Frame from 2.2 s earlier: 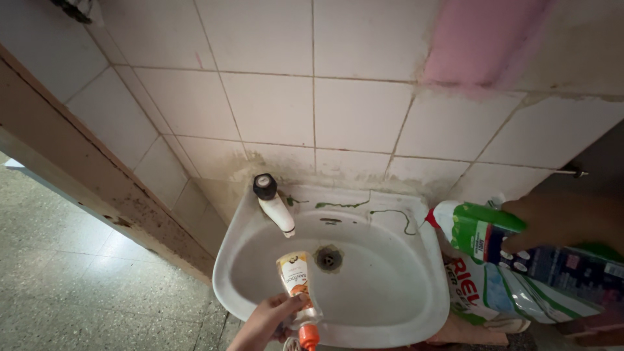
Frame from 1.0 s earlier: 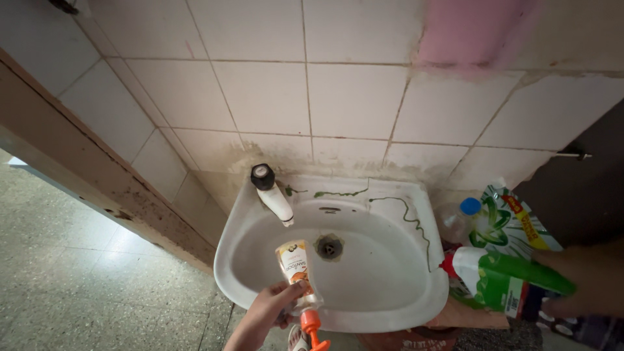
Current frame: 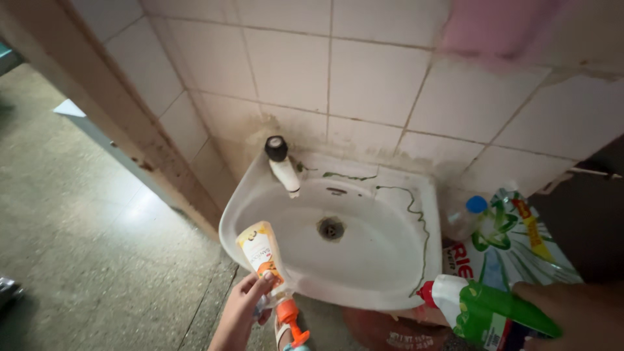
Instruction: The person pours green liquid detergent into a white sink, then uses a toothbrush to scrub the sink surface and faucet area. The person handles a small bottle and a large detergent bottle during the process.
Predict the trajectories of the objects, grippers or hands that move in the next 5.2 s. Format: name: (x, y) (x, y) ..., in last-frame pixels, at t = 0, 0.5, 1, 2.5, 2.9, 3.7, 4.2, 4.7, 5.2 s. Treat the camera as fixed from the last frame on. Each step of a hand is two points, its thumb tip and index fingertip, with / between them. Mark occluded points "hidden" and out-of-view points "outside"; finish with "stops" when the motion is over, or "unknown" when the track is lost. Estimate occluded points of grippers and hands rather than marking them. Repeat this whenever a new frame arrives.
small orange pump soap bottle: (266, 263) (230, 277) (208, 273) (199, 268) (203, 266) (187, 201) (189, 200) (192, 195) (199, 194)
large green detergent bottle with red nozzle: (512, 325) (477, 324) (438, 317) (336, 280) (324, 269) (287, 242) (292, 212) (310, 201) (315, 178)
left hand: (267, 274)/(278, 283) (238, 284)/(242, 292) (216, 283)/(223, 288) (205, 278)/(212, 281) (209, 276)/(216, 278) (192, 209)/(187, 220) (194, 208)/(190, 218) (197, 204)/(189, 215) (203, 203)/(195, 215)
right hand: (524, 343)/(518, 305) (481, 349)/(477, 308) (442, 341)/(442, 292) (337, 301)/(346, 271) (323, 288)/(335, 263) (259, 248)/(273, 226) (261, 215)/(280, 198) (279, 199)/(299, 183) (284, 172)/(305, 159)

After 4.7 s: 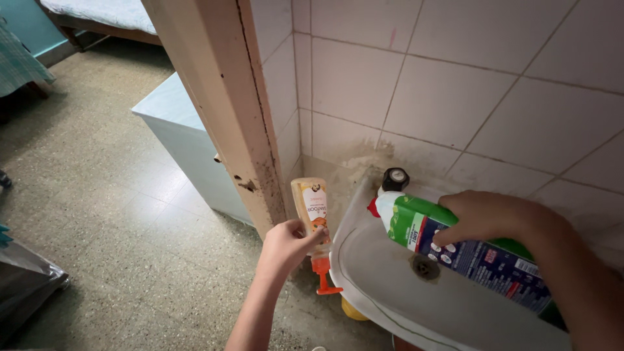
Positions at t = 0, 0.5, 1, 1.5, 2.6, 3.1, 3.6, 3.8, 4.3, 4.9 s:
small orange pump soap bottle: (314, 220) (323, 220) (326, 219) (326, 219) (328, 220) (329, 221) (339, 222) (345, 223) (353, 228) (350, 235)
large green detergent bottle with red nozzle: (473, 252) (482, 226) (485, 207) (496, 191) (481, 178) (493, 178) (522, 201) (536, 210) (569, 222) (535, 225)
left hand: (324, 232)/(305, 240) (332, 232)/(313, 242) (335, 232)/(316, 241) (335, 233)/(318, 243) (337, 233)/(320, 241) (338, 233)/(321, 242) (348, 235)/(330, 240) (352, 236)/(335, 241) (361, 240)/(341, 247) (360, 247)/(338, 257)
right hand: (435, 244)/(444, 225) (447, 215)/(453, 199) (447, 198)/(457, 182) (460, 180)/(472, 166) (447, 168)/(460, 156) (458, 167)/(470, 156) (485, 186)/(496, 177) (498, 192)/(514, 183) (529, 209)/(546, 197) (493, 214)/(501, 200)

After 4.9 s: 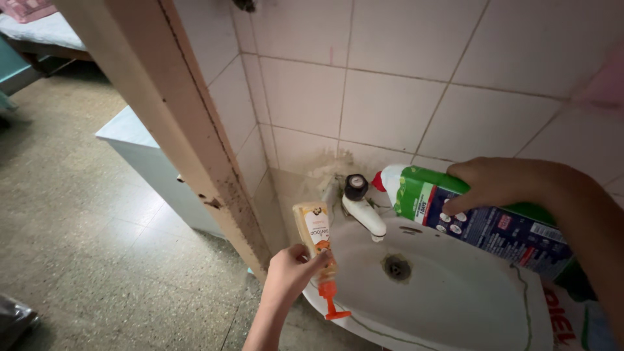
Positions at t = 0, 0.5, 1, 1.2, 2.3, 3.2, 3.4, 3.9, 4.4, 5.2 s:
large green detergent bottle with red nozzle: (483, 219) (463, 213) (475, 223) (478, 227) (499, 263) (457, 226) (444, 209) (444, 204) (445, 202) (492, 217)
right hand: (444, 213)/(454, 198) (427, 210)/(437, 193) (437, 219)/(445, 202) (440, 222)/(448, 206) (468, 261)/(470, 241) (425, 228)/(433, 204) (414, 214)/(424, 192) (415, 211)/(424, 186) (416, 209)/(425, 185) (461, 220)/(470, 202)

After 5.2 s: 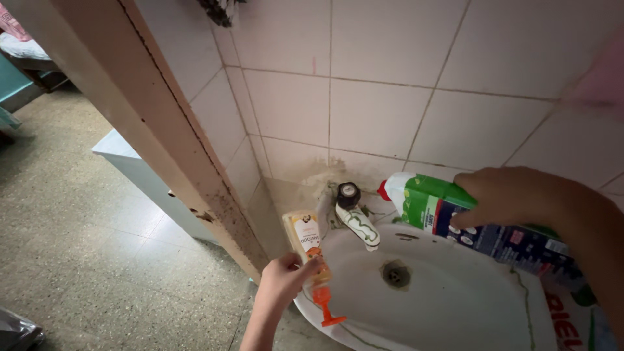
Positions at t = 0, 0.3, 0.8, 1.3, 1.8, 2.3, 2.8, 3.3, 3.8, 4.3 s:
small orange pump soap bottle: (309, 251) (297, 257) (282, 272) (278, 273) (276, 263) (283, 255) (290, 258) (303, 260) (313, 268) (323, 267)
large green detergent bottle with red nozzle: (490, 224) (503, 256) (480, 288) (440, 289) (427, 286) (431, 314) (443, 316) (480, 328) (510, 336) outside
left hand: (317, 260)/(305, 275) (302, 264)/(299, 280) (286, 282)/(287, 295) (283, 281)/(282, 294) (281, 272)/(278, 286) (287, 266)/(280, 281) (294, 272)/(285, 287) (311, 271)/(299, 291) (321, 280)/(308, 298) (333, 280)/(319, 296)
right hand: (457, 228)/(467, 208) (474, 259)/(481, 238) (455, 292)/(458, 266) (415, 295)/(415, 268) (405, 291)/(410, 262) (410, 317)/(421, 289) (425, 323)/(428, 289) (459, 336)/(460, 304) (488, 342)/(488, 310) outside/(518, 327)

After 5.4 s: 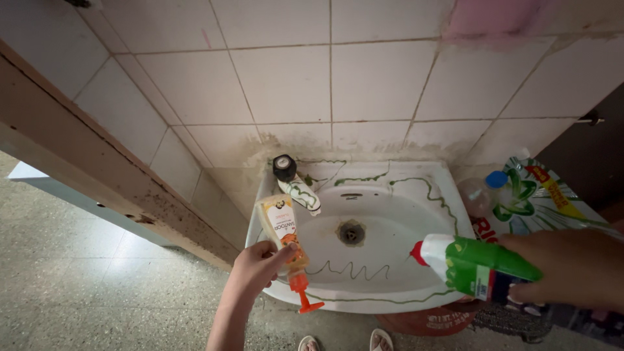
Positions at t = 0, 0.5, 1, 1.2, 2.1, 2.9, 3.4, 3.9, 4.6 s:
small orange pump soap bottle: (285, 236) (288, 235) (290, 237) (289, 239) (277, 243) (280, 244) (279, 244) (270, 243) (267, 244)
large green detergent bottle with red nozzle: (522, 284) (543, 284) (566, 267) (570, 258) (531, 208) (527, 201) (502, 203) (468, 188) (474, 177)
left hand: (292, 247)/(284, 263) (296, 246)/(287, 263) (298, 248)/(288, 266) (297, 249)/(288, 267) (286, 254)/(279, 272) (291, 254)/(281, 273) (289, 253)/(281, 272) (280, 252)/(273, 271) (275, 253)/(270, 272)
right hand: (512, 295)/(509, 264) (542, 299)/(536, 267) (576, 292)/(572, 252) (585, 279)/(577, 240) (523, 216)/(528, 181) (515, 209)/(524, 169) (489, 211)/(504, 188) (459, 200)/(466, 175) (462, 190)/(472, 166)

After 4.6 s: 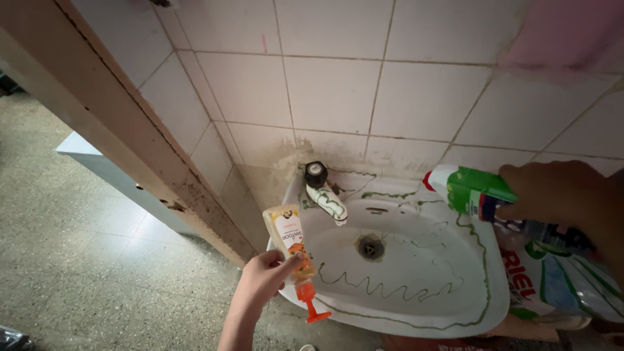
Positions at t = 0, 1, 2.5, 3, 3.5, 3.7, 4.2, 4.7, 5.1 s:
small orange pump soap bottle: (292, 246) (298, 242) (302, 207) (296, 212) (281, 219) (274, 219) (275, 224) (270, 228) (260, 231)
large green detergent bottle with red nozzle: (515, 208) (492, 218) (464, 197) (467, 219) (428, 214) (420, 209) (413, 211) (401, 214) (395, 222)
left hand: (299, 256)/(290, 274) (306, 252)/(296, 270) (309, 223)/(289, 223) (305, 229)/(285, 230) (290, 236)/(269, 236) (284, 235)/(265, 239) (285, 240)/(267, 242) (280, 243)/(261, 246) (269, 247)/(250, 250)
right hand: (500, 219)/(513, 196) (473, 232)/(482, 204) (423, 206)/(436, 186) (433, 232)/(436, 207) (389, 232)/(389, 200) (380, 227)/(381, 196) (376, 226)/(376, 196) (363, 228)/(363, 199) (358, 240)/(356, 212)

